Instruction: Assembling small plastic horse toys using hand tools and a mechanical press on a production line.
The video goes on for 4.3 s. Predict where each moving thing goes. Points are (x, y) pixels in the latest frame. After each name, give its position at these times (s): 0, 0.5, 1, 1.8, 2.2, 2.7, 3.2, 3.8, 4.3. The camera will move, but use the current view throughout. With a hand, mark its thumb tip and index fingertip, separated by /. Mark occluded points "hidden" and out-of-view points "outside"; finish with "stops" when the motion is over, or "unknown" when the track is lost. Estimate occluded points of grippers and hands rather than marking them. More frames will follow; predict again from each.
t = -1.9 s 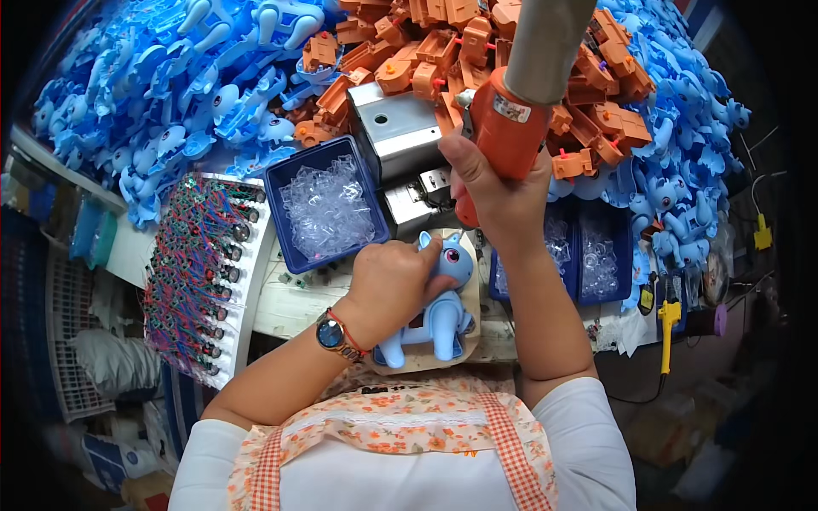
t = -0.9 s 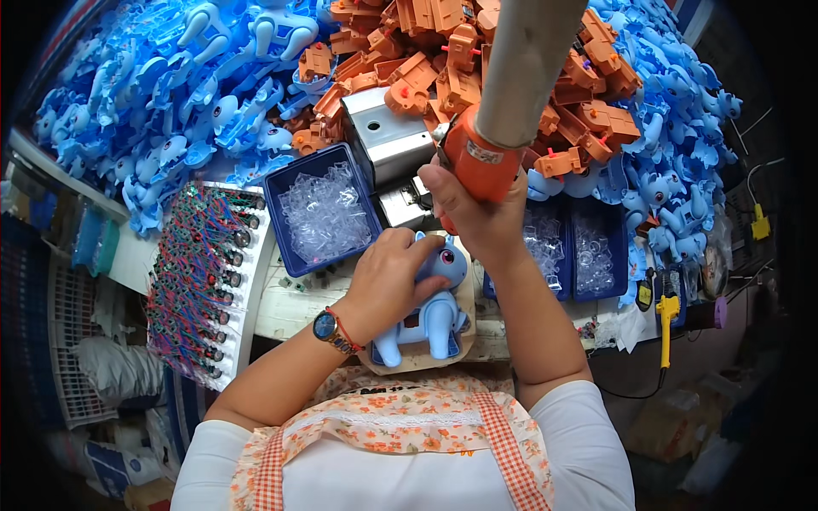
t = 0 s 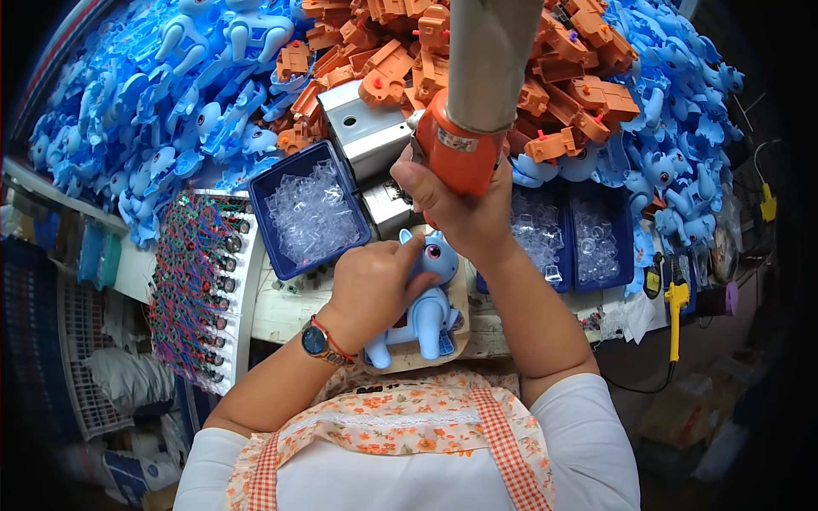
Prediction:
orange electric screwdriver: (459, 151) (448, 147) (481, 126) (494, 119) (488, 121) (512, 181) (525, 154) (504, 171) (524, 157)
left hand: (431, 279)/(423, 245) (429, 276)/(426, 238) (425, 274)/(419, 245) (425, 275)/(419, 242) (426, 276)/(421, 243) (427, 278)/(421, 244) (429, 275)/(423, 244) (371, 342)/(376, 297) (378, 340)/(377, 296)
right hand: (392, 168)/(411, 156) (377, 181)/(396, 133) (427, 129)/(427, 127) (426, 119)/(430, 118) (420, 136)/(429, 116) (442, 186)/(457, 163) (460, 153)/(465, 115) (441, 170)/(446, 127) (469, 145)/(471, 107)

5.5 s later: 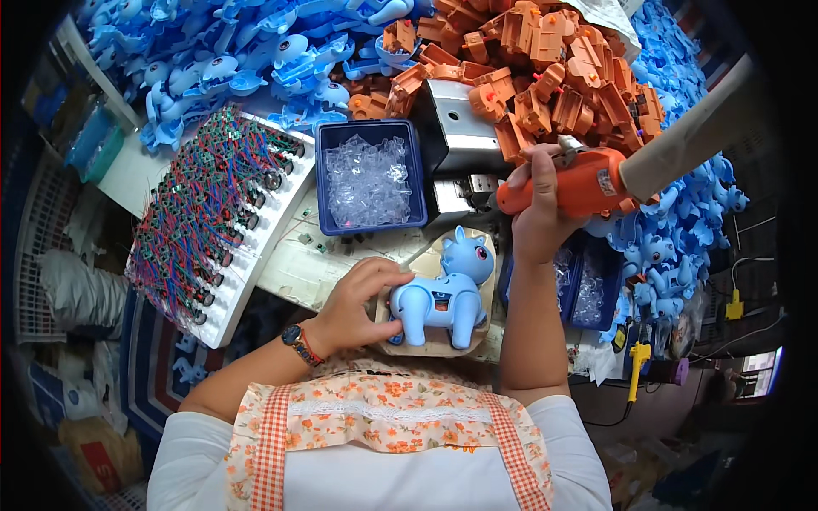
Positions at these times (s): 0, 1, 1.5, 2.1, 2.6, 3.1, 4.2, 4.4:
orange electric screwdriver: (575, 183) (571, 319) (580, 182) (585, 198) (588, 196) (586, 208) (578, 165) (576, 167)
left hand: (397, 321)/(411, 279) (394, 317)/(409, 277) (399, 319)/(412, 278) (401, 320)/(409, 269) (399, 318)/(407, 268) (399, 318)/(410, 265) (402, 336)/(415, 275) (418, 344)/(419, 273)
right hand: (545, 152)/(544, 149) (515, 323)/(549, 270) (545, 152)/(560, 142) (538, 156)/(548, 147) (547, 159)/(562, 148) (555, 188)/(546, 156) (544, 139)/(551, 137) (543, 147)/(549, 144)

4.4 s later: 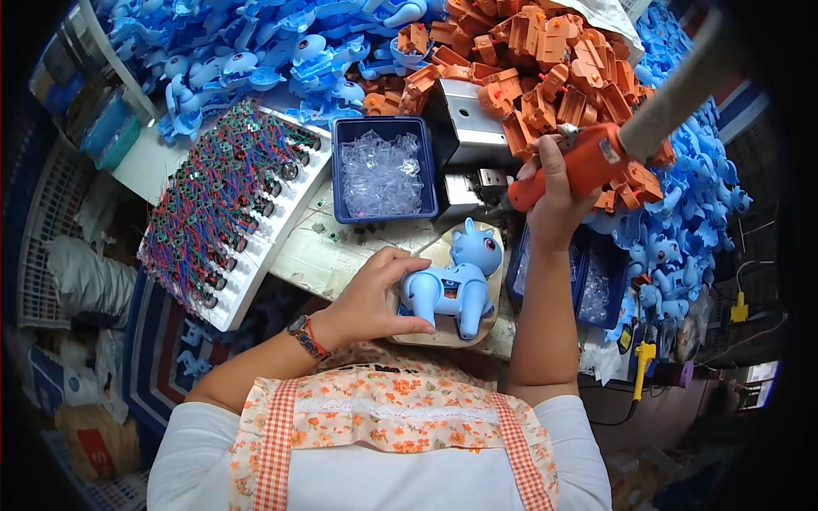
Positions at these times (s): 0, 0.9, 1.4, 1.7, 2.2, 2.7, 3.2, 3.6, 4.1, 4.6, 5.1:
orange electric screwdriver: (582, 165) (471, 241) (564, 157) (593, 142) (587, 165) (545, 115) stops
small clear plastic piece: hidden hidden hidden hidden (387, 167) (429, 263) (447, 280) (445, 284) (447, 284) (445, 282) hidden
small clear plastic piece: hidden hidden hidden hidden hidden hidden (566, 255) (476, 277) hidden hidden hidden
left hand: (427, 335)/(430, 265) (432, 331)/(429, 265) (424, 299)/(428, 256) (379, 187)/(379, 173) (388, 173)/(385, 170) (414, 264)/(425, 255) (440, 277)/(445, 271) (435, 282)/(446, 274) (433, 286)/(447, 276) (433, 286)/(444, 276) (429, 313)/(445, 277)
right hand: (549, 142)/(555, 140) (408, 261)/(423, 217) (573, 114)/(540, 96) (607, 95)/(574, 83) (546, 152)/(549, 134) (544, 277)/(540, 265) (574, 260)/(574, 251) (485, 289)/(486, 274) (459, 291)/(465, 280) (457, 295)/(465, 280) (457, 306)/(460, 293)

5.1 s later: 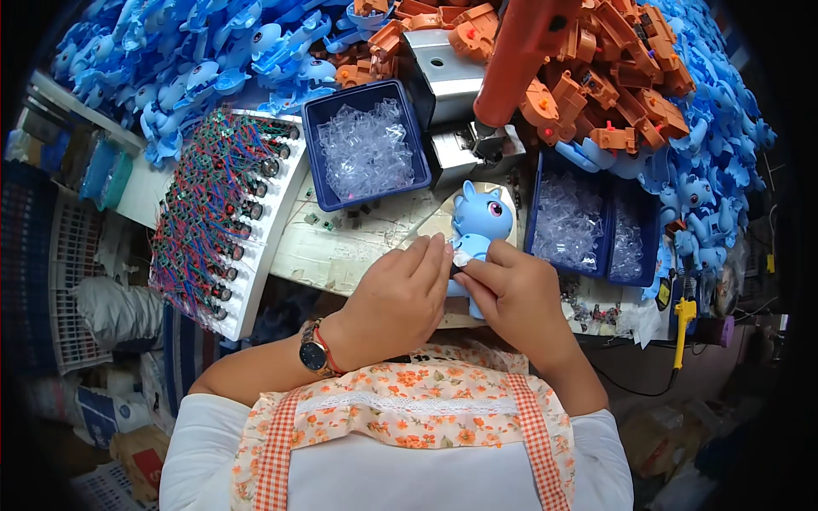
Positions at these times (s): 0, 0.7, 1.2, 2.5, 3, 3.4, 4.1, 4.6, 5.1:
blue toy horse: (469, 249) (456, 261) (378, 255) (330, 220) (357, 226) (402, 232) (409, 236) (414, 268) (417, 325)
small clear plastic piece: hidden (545, 266) (525, 249) hidden hidden (453, 275) (425, 281) hidden hidden
left hand: (437, 294)/(448, 252) (408, 275)/(428, 236) (359, 292)/(371, 267) (314, 257)/(325, 230) (336, 262)/(348, 234) (372, 261)/(386, 237) (381, 272)/(390, 246) (409, 327)/(397, 264) (393, 345)/(388, 269)
right hand: (467, 282)/(468, 267) (550, 258)/(559, 234) (544, 247)/(540, 215) (422, 300)/(421, 279) (438, 267)/(435, 264) (465, 280)/(474, 234) (429, 291)/(437, 277) (416, 326)/(440, 244) (465, 381)/(495, 281)

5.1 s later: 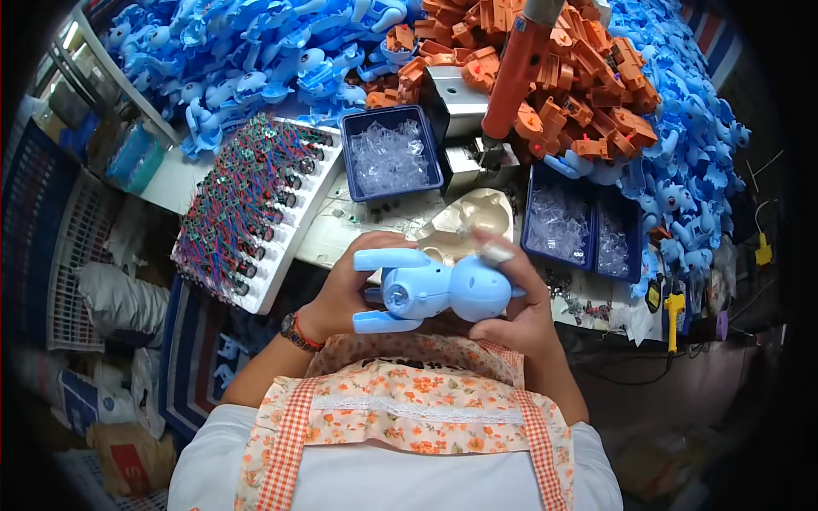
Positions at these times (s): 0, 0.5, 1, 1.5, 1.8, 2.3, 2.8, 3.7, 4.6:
blue toy horse: (432, 289) (365, 301) hidden hidden hidden hidden hidden hidden hidden
blue horse half shell: hidden hidden hidden (337, 57) (327, 31) (468, 253) (463, 255) (470, 245) (470, 245)
orange plastic gearbox: hidden hidden hidden hidden hidden (521, 118) (521, 118) (483, 252) (474, 248)
left hand: (408, 316)/(408, 246) (340, 340)/(341, 278) (254, 195)/(253, 172) (329, 67)/(322, 65) (305, 51)/(304, 47) (449, 300)/(451, 290) (427, 310)/(446, 274) (458, 243)/(479, 255) (459, 268)/(460, 245)
right hand: (475, 334)/(496, 243) (427, 322)/(421, 278) (471, 286)/(465, 275) (498, 290)/(496, 277) (495, 289)/(493, 277) (450, 318)/(472, 270) (523, 164)/(534, 133) (519, 266)/(518, 217) (499, 255)/(515, 244)

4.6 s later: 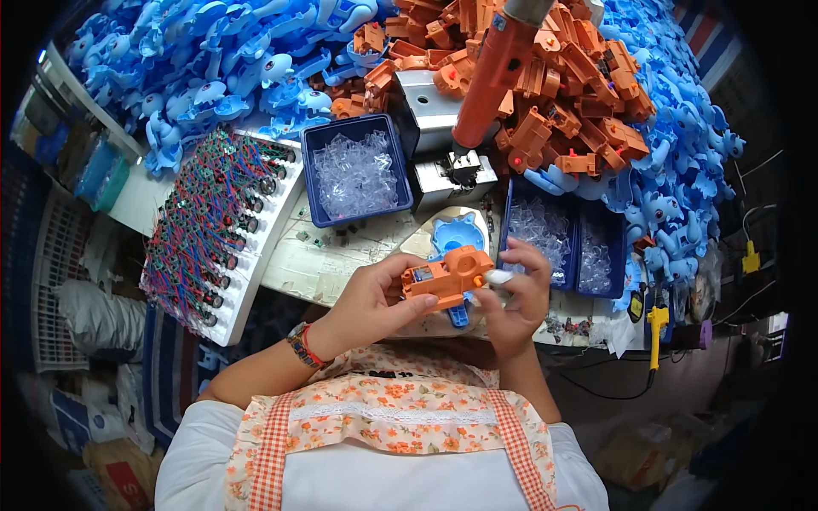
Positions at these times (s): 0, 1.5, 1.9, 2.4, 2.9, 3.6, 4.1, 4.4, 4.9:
yellow soldering iron: (657, 322) (656, 330) (661, 349) (633, 300) (619, 295) (607, 291) (611, 291) (601, 296) (460, 274)
small circuit with red and blue wires: hidden hidden hidden hidden (217, 216) (233, 236) (229, 203) (220, 171) (412, 296)
left hand: (431, 300)/(432, 272) (288, 246)/(288, 212) (208, 220)/(199, 205) (222, 235)/(223, 223) (205, 198)/(207, 201) (228, 247)/(233, 228) (226, 214)/(226, 215) (199, 191)/(210, 189) (382, 309)/(391, 291)
right hand: (475, 284)/(492, 273) (656, 325)/(667, 330) (675, 347)/(670, 343) (653, 308)/(641, 293) (640, 303)/(635, 286) (629, 299)/(628, 280) (636, 300)/(633, 279) (613, 334)/(612, 295) (436, 280)/(436, 263)

